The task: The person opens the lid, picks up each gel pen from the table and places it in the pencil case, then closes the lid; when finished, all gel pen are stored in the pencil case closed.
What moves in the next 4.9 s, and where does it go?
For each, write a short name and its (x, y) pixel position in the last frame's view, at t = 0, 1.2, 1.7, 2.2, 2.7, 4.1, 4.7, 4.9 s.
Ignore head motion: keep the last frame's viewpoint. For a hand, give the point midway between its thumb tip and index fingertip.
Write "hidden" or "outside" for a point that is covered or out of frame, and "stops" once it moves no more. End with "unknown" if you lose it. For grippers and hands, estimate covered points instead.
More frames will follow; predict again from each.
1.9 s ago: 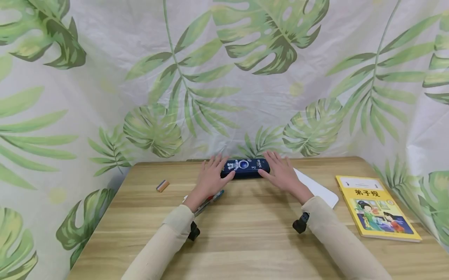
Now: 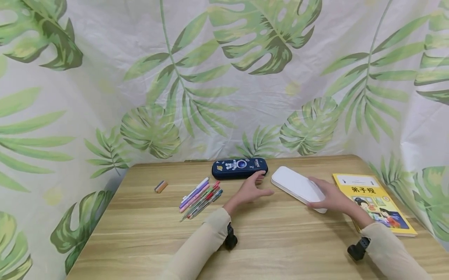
white plastic pencil case: (300, 188) (280, 195) (267, 196) (253, 197) (251, 197) (257, 197) stops
left hand: (260, 180) (251, 187) (238, 191) (225, 195) (224, 197) (241, 197) (248, 200) (248, 202)
right hand: (298, 190) (281, 197) (268, 196) (254, 197) (252, 197) (266, 195) stops

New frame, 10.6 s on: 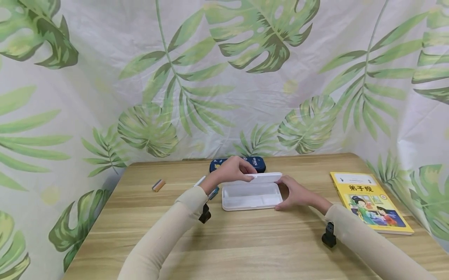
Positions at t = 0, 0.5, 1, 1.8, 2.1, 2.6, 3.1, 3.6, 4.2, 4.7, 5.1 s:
left hand: (246, 176) (245, 166) (244, 161) (242, 160) (235, 158) (214, 166) (198, 178) (186, 183) stops

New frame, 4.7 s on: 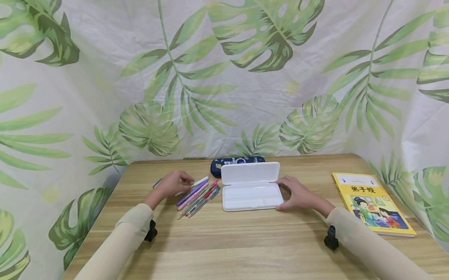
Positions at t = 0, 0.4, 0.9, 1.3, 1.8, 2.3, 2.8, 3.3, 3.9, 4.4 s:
white gel pen: (194, 184) (194, 184) (194, 183) (194, 179) (192, 166) (205, 162) (230, 166) (248, 173) (254, 180) (253, 185)
left hand: (185, 184) (187, 184) (187, 183) (187, 178) (185, 167) (199, 163) (224, 166) (240, 173) (247, 179) (247, 185)

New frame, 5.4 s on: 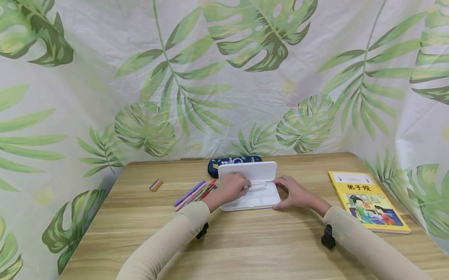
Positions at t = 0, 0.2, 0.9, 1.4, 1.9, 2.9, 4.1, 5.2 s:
left hand: (241, 188) (242, 188) (241, 186) (235, 184) (211, 177) (184, 187) stops

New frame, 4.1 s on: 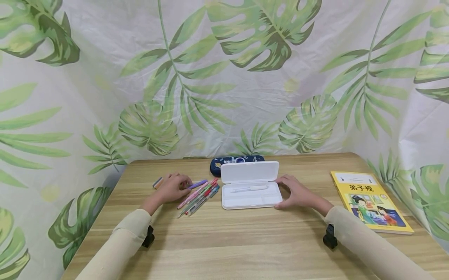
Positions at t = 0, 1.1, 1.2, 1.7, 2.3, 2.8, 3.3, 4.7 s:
purple gel pen: (191, 187) (191, 185) (192, 185) (197, 185) (211, 184) (227, 182) (244, 183) (254, 187)
left hand: (183, 187) (185, 185) (185, 184) (189, 185) (204, 184) (219, 182) (236, 183) (247, 187)

